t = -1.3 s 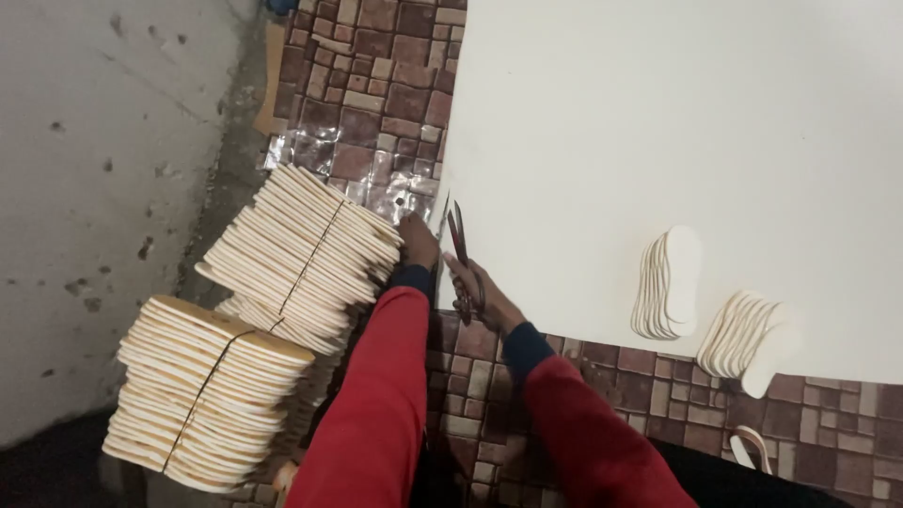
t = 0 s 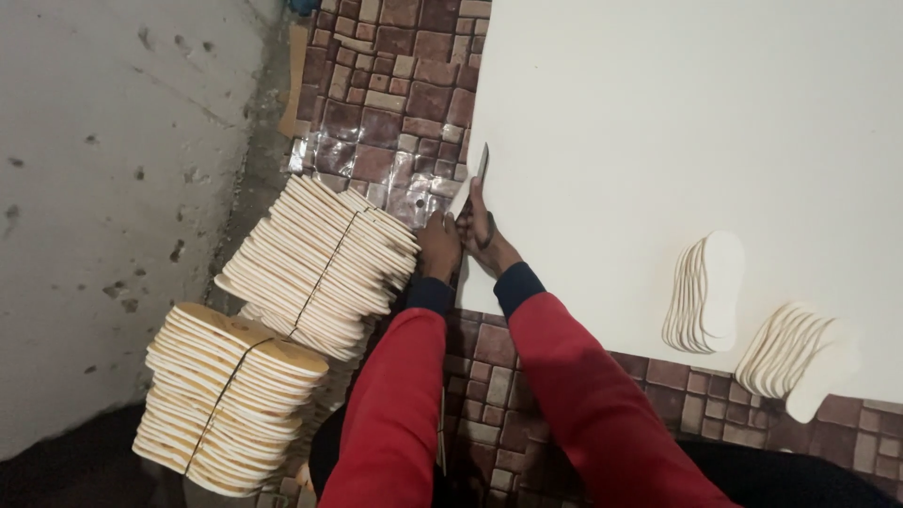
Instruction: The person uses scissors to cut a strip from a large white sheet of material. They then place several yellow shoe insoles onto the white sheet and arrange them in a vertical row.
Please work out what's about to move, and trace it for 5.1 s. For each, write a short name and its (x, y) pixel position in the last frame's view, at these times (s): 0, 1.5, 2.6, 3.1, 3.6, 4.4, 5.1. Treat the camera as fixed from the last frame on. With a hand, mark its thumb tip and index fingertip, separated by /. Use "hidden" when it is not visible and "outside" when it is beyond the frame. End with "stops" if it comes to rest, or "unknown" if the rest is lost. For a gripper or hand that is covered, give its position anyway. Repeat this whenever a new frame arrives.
red-and-black scissors: (477, 195) (490, 160) (488, 124) (488, 104) (491, 79) (502, 28) (497, 65)
thin white strip: (459, 202) (472, 154) (471, 135) (470, 133) (470, 127) (474, 99) (474, 81)
left hand: (448, 214)/(443, 215) (470, 185)/(453, 156) (460, 165)/(458, 161) (458, 164)/(457, 161) (456, 161)/(455, 162) (455, 161)/(453, 161) (470, 124)/(449, 95)
right hand: (477, 173)/(457, 215) (478, 138)/(474, 170) (480, 100)/(475, 138) (486, 77)/(482, 116) (484, 51)/(480, 93) (496, 2)/(495, 43) (504, 65)/(493, 77)

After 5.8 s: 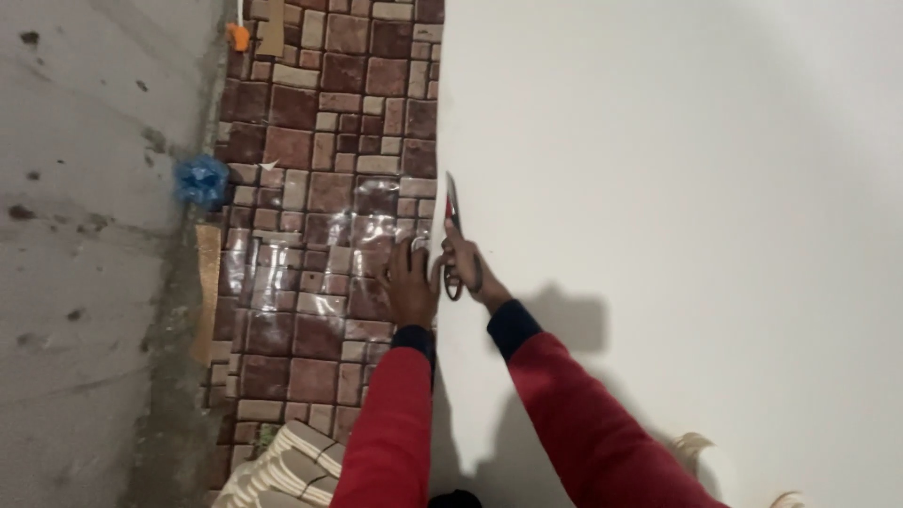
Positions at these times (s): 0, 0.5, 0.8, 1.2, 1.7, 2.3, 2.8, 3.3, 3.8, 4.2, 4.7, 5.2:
red-and-black scissors: (454, 236) (448, 207) (447, 186) (452, 161) (460, 134) (509, 211) (549, 268) (550, 273) (551, 327) (568, 387) (582, 425) (585, 437)
thin white strip: (436, 247) (429, 229) (427, 226) (428, 218) (429, 205) (429, 204) (428, 226) (434, 269) (431, 345) outside outside outside
left hand: (442, 258)/(425, 253) (420, 256)/(418, 245) (418, 256)/(417, 245) (416, 259)/(417, 245) (415, 259)/(415, 244) (415, 261)/(417, 248) (452, 275)/(419, 240) (462, 377)/(432, 304) (426, 415)/(430, 396) outside (517, 486)/(525, 453) (471, 451)/(473, 420)
right hand: (445, 220)/(444, 249) (439, 185)/(441, 221) (444, 160)/(441, 196) (448, 138)/(448, 176) (439, 123)/(457, 161) (497, 238)/(517, 221) (546, 303)/(561, 268) (546, 311)/(563, 274) (561, 357)/(563, 327) (582, 412)/(580, 377) (599, 454)/(597, 417) outside

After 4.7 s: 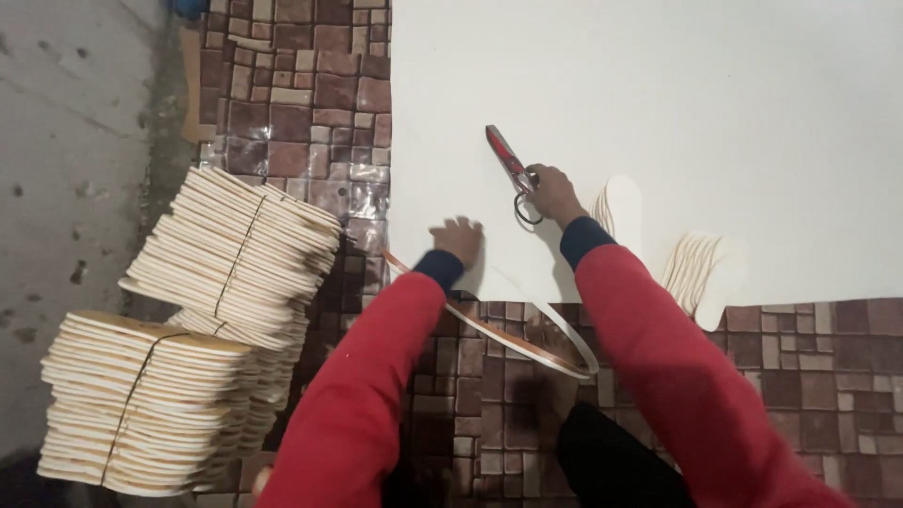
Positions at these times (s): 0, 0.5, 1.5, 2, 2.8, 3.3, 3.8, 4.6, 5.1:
thin white strip: (550, 361) (518, 343) (601, 370) stops
small stack of white-backed insoles: (619, 214) (619, 214) (619, 214) (619, 231) (654, 204) (638, 207) (611, 236) stops
yellow insole: hidden hidden hidden hidden (640, 183) (602, 207) (552, 207) (428, 249) (443, 255)
left hand: (468, 247)/(475, 225) (427, 217)/(429, 198) (487, 210)/(477, 206) (598, 240)/(574, 237) (658, 200)/(630, 179) (604, 206)/(590, 193) (535, 232)/(537, 201) (392, 254)/(391, 236) (408, 265)/(407, 245)
right hand: (530, 195)/(528, 168) (456, 323)/(450, 294) (599, 239)/(617, 217) (602, 246)/(649, 202) (653, 219)/(666, 190) (631, 219)/(675, 184) (586, 184)/(598, 170) (488, 282)/(479, 247) (483, 265)/(490, 225)

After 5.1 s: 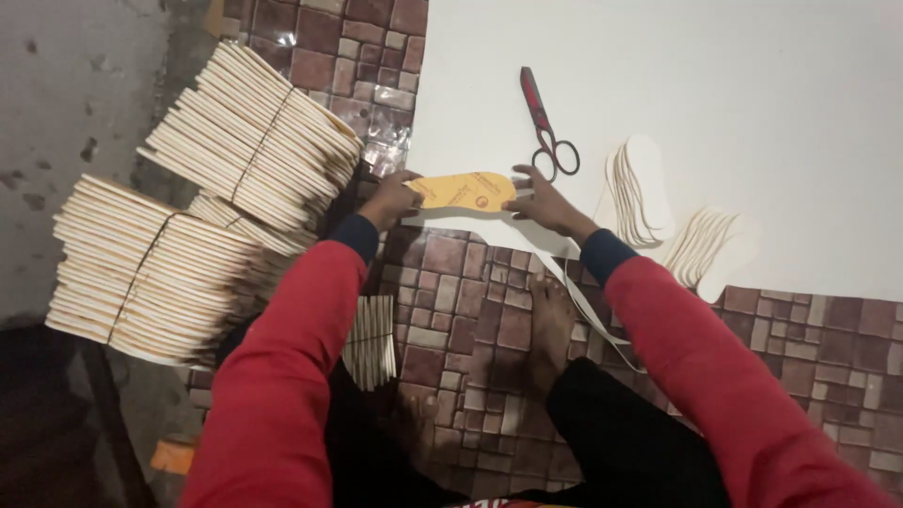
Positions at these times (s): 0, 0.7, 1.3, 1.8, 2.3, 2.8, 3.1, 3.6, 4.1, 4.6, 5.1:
yellow insole: (460, 192) (458, 201) (457, 207) (454, 209) (454, 210) (454, 211) (455, 213) (455, 211) (453, 210) (458, 212) (460, 206)
left hand: (423, 199)/(423, 180) (422, 204)/(424, 187) (417, 211)/(410, 196) (401, 207)/(404, 197) (398, 205)/(404, 202) (400, 211)/(402, 204) (401, 210)/(403, 206) (405, 214)/(402, 205) (400, 216)/(401, 207) (429, 214)/(424, 217) (482, 204)/(479, 193)
right hand: (501, 204)/(514, 166) (516, 267)/(519, 236) (493, 229)/(498, 192) (493, 230)/(493, 200) (495, 231)/(491, 206) (493, 230)/(490, 211) (495, 231)/(491, 211) (495, 229)/(489, 210) (494, 229)/(488, 208) (524, 210)/(525, 182) (612, 197)/(666, 157)

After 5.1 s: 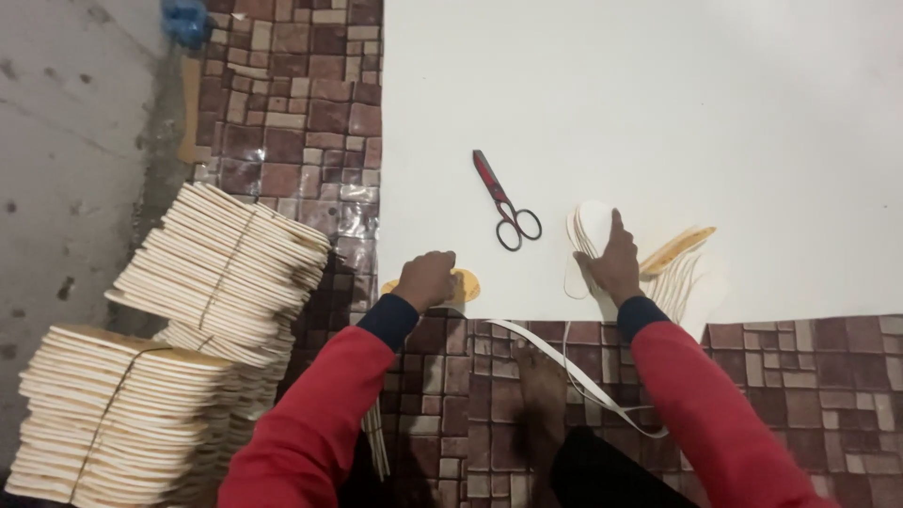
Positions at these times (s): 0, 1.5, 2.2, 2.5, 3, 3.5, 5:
small stack of white-backed insoles: (595, 240) (615, 233) stops
yellow insole: (577, 272) (574, 266) (503, 218) (463, 233) (441, 238) (436, 244) (431, 250)
left hand: (452, 280)/(449, 270) (455, 279)/(445, 273) (449, 237)/(428, 214) (414, 234)/(411, 224) (396, 241)/(392, 235) (385, 253)/(379, 245) (385, 259)/(385, 251)
right hand: (576, 255)/(618, 212) (559, 260)/(582, 235) (524, 219)/(520, 196) (478, 229)/(476, 207) (467, 237)/(470, 219) (478, 254)/(465, 224) (472, 259)/(461, 242)

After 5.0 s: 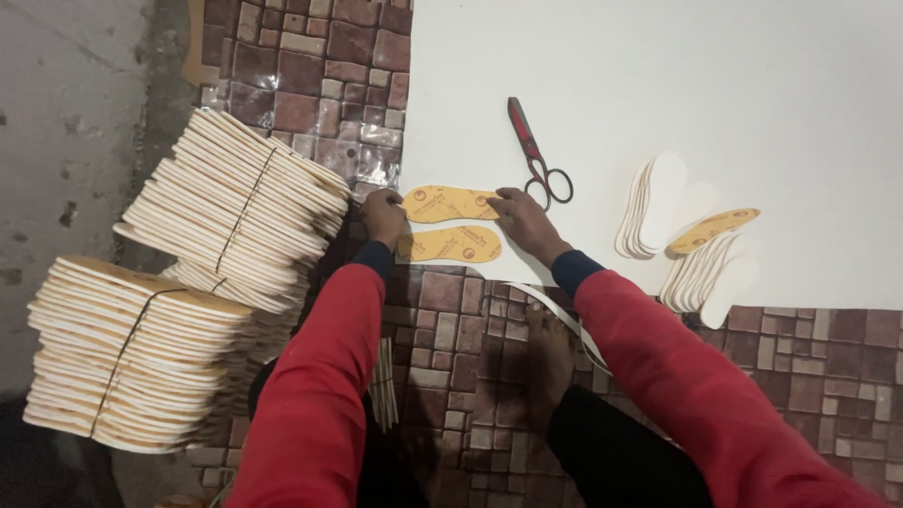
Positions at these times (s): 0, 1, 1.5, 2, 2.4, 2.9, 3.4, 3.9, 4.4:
small stack of white-backed insoles: (650, 206) (650, 206) (650, 206) (650, 206) (650, 206) (650, 206) (656, 195) (655, 191) (615, 132)
yellow insole: (451, 205) (448, 204) (448, 205) (447, 205) (448, 207) (455, 203) (456, 201) (457, 202) (474, 195)
left hand: (400, 209)/(401, 201) (394, 206)/(392, 201) (393, 208)/(393, 201) (390, 207)/(393, 202) (392, 207)/(393, 203) (420, 218)/(414, 211) (465, 210)/(459, 204) (494, 200)/(488, 197) (609, 127)/(566, 104)
right hand: (495, 219)/(485, 199) (494, 218)/(484, 198) (494, 219)/(484, 197) (493, 220)/(485, 199) (492, 218)/(484, 199) (519, 197)/(526, 176) (621, 202)/(679, 161) (627, 194)/(689, 156) (598, 144)/(606, 81)

